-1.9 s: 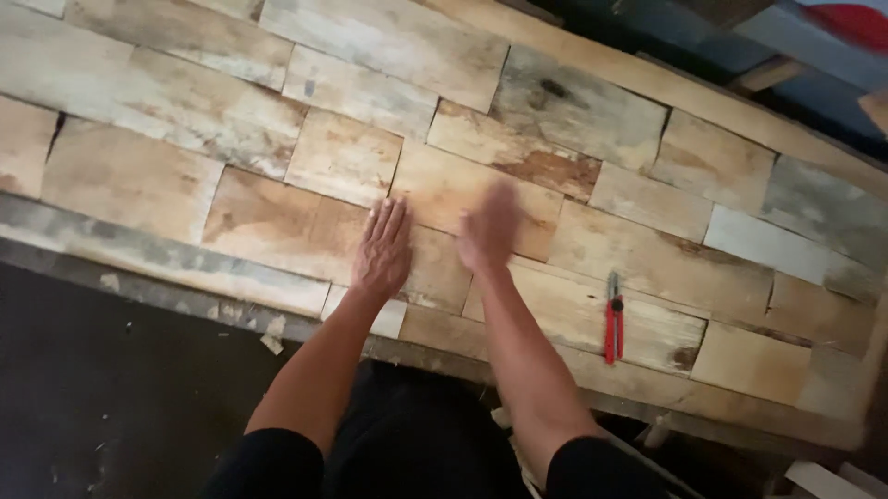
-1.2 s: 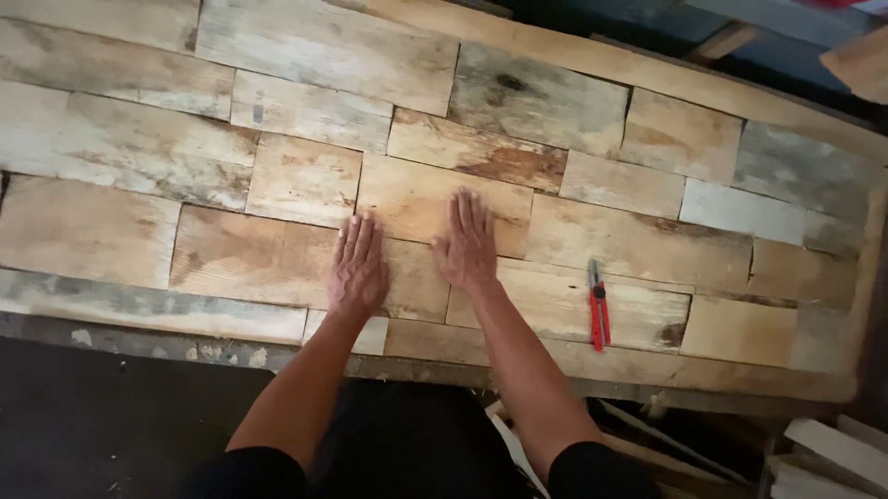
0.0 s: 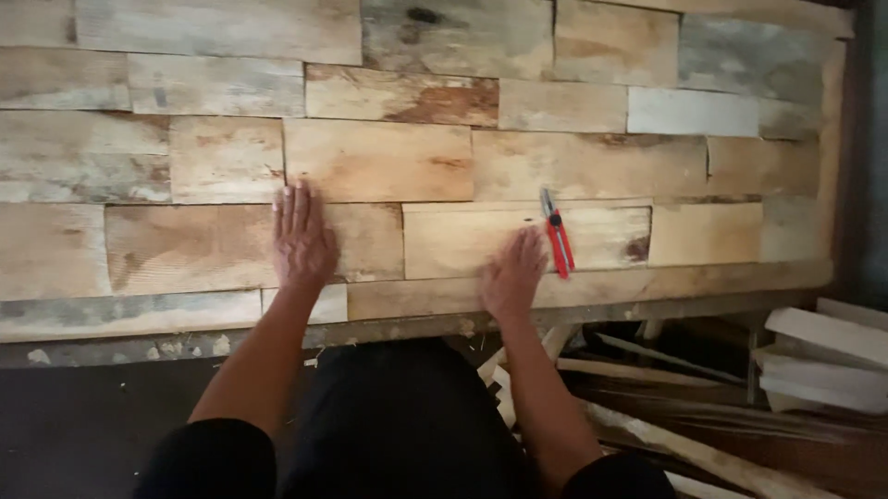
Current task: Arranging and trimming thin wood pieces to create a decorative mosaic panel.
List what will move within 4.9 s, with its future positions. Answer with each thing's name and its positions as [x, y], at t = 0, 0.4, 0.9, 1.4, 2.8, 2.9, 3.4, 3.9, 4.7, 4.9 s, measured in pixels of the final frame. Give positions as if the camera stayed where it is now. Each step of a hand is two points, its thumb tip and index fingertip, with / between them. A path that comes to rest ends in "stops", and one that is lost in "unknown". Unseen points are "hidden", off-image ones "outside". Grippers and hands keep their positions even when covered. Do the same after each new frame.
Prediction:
red utility knife: [556, 233] [558, 234] [542, 191] [486, 163] stops
left hand: [328, 226]/[313, 189] [335, 228]/[317, 193] [441, 275]/[434, 238] [445, 271]/[433, 230] [449, 272]/[440, 232] [452, 273]/[443, 233] stops
right hand: [488, 263]/[519, 231] [556, 257]/[575, 244] [541, 216]/[555, 207] [499, 184]/[506, 165] [601, 241]/[643, 240] [571, 237]/[603, 207] [586, 225]/[629, 218] [586, 280]/[629, 272] [570, 314]/[606, 295] [563, 301]/[600, 281]

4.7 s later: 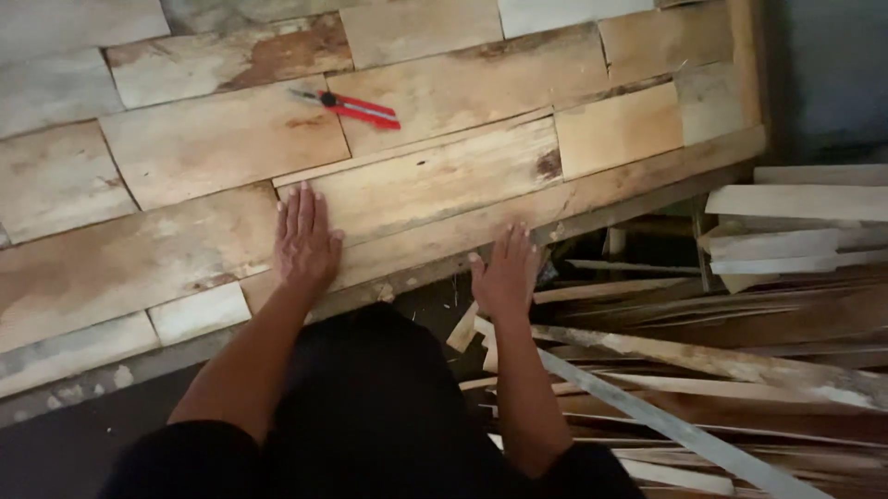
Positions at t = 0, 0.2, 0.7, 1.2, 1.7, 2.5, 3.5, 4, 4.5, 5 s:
red utility knife: [347, 107] [347, 107] [347, 107] [335, 102] [319, 81] [237, 124] stops
left hand: [339, 237]/[317, 197] [335, 234]/[315, 193] [332, 228]/[309, 188] [332, 229]/[301, 186] [204, 164]/[154, 125] [184, 124]/[136, 78] [136, 76]/[45, 56] [110, 44]/[16, 17] outside outside
right hand: [472, 252]/[509, 223] [464, 240]/[499, 210] [360, 305]/[353, 258] [375, 137]/[373, 98] [342, 103]/[346, 82] [254, 59]/[245, 10] [246, 60]/[236, 9] [245, 59]/[235, 10] [250, 58]/[241, 4] [242, 54]/outside

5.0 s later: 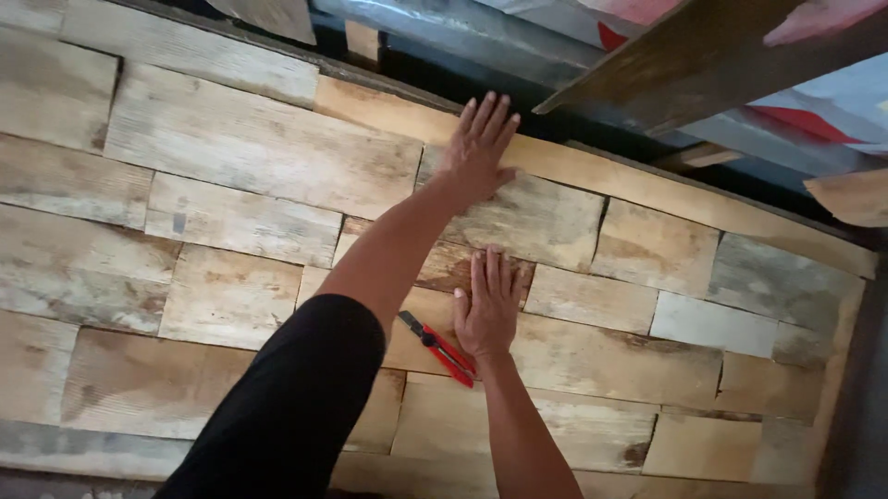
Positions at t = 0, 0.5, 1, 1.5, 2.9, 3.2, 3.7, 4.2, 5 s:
left hand: [512, 179]/[513, 118] [496, 202]/[492, 142] [362, 154]/[314, 103] [357, 153]/[322, 108] [354, 157]/[316, 101] [355, 155]/[322, 102] [356, 149]/[308, 107] [360, 150]/[318, 109] [348, 156]/[326, 110]
right hand: [461, 288]/[479, 252] [457, 293]/[476, 256] [454, 294]/[471, 258] [454, 296]/[471, 260] [496, 189]/[534, 157] stops

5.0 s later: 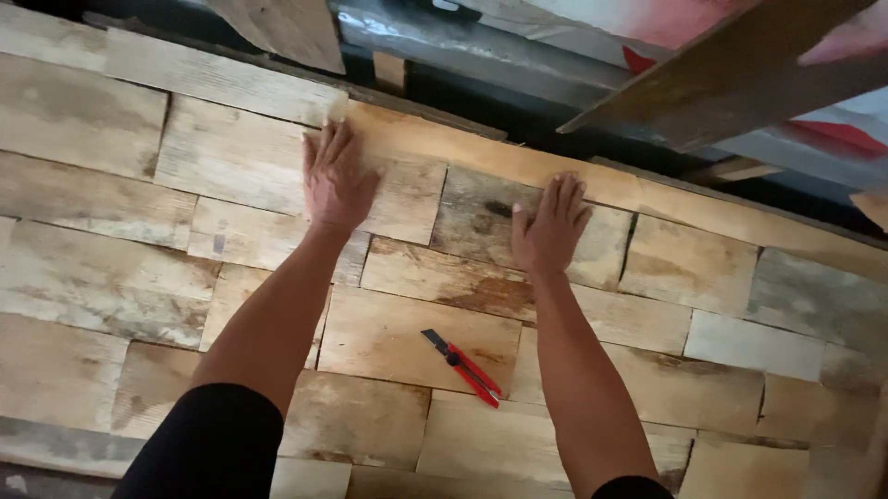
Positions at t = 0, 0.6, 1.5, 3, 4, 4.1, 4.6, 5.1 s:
left hand: [378, 172]/[358, 129] [373, 170]/[347, 130] [379, 171]/[353, 129] [360, 180]/[342, 147] [367, 185]/[352, 143] [367, 184]/[350, 144] stops
right hand: [519, 204]/[557, 174] [528, 202]/[571, 177] [530, 203]/[565, 177] [529, 203]/[565, 175] [515, 214]/[518, 193] [515, 214]/[517, 193] [516, 213]/[519, 194] [522, 208]/[527, 192]

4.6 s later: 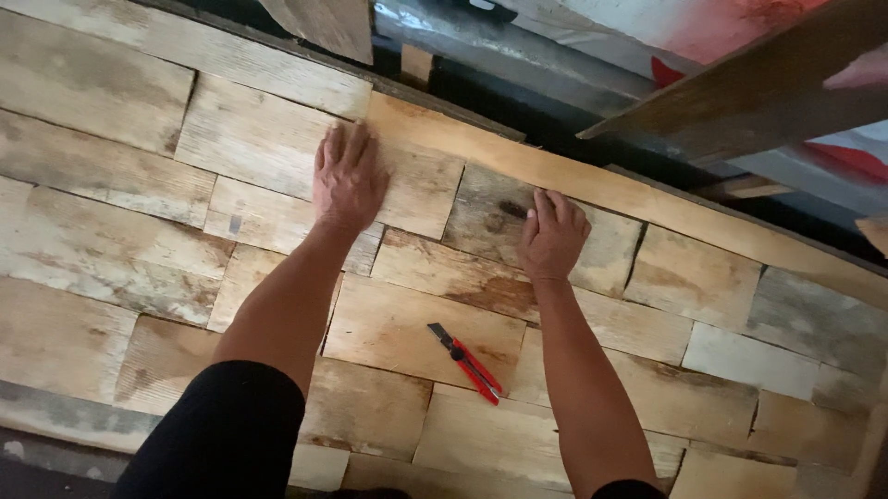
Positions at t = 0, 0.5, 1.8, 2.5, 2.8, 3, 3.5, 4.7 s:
red utility knife: [465, 362] [465, 362] [465, 362] [471, 327] [474, 211] [426, 159] [382, 149] [401, 146]
left hand: [387, 170]/[373, 132] [387, 174]/[368, 132] [383, 169]/[363, 130] [379, 170]/[356, 132] [379, 175]/[355, 133] [381, 173]/[354, 133] [371, 159]/[352, 130] [370, 167]/[357, 137]
right hand: [533, 211]/[537, 192] [538, 206]/[545, 190] [458, 351]/[480, 310] [466, 343]/[474, 335] [470, 226]/[473, 203] [429, 176]/[425, 141] [402, 173]/[387, 138] [421, 154]/[403, 142]

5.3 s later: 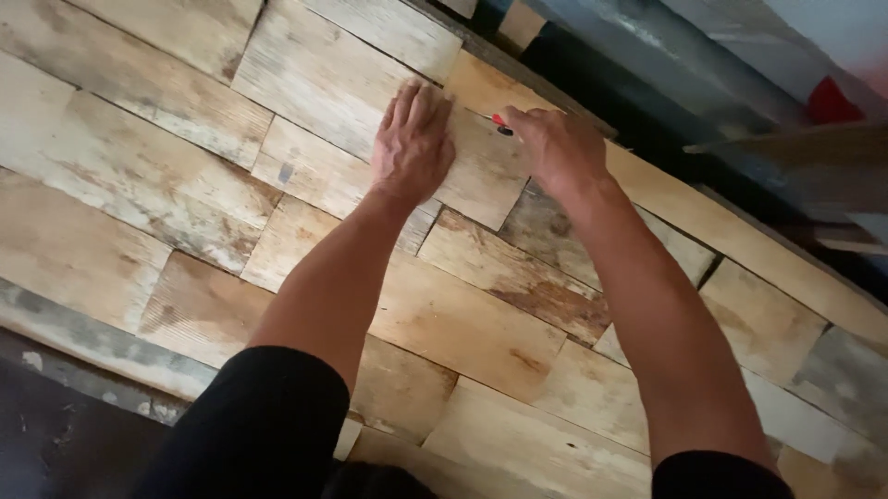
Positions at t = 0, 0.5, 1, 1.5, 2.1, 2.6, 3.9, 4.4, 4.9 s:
red utility knife: [505, 125] [515, 124] [525, 129] [540, 141] [583, 156] [473, 124] [479, 114] [501, 122] [522, 128]
right hand: [527, 136]/[509, 121] [551, 144]/[521, 114] [560, 143]/[526, 117] [573, 152]/[544, 130] [608, 170]/[583, 145] [480, 153]/[477, 111] [503, 133]/[473, 98] [524, 134]/[494, 107] [551, 153]/[514, 122]

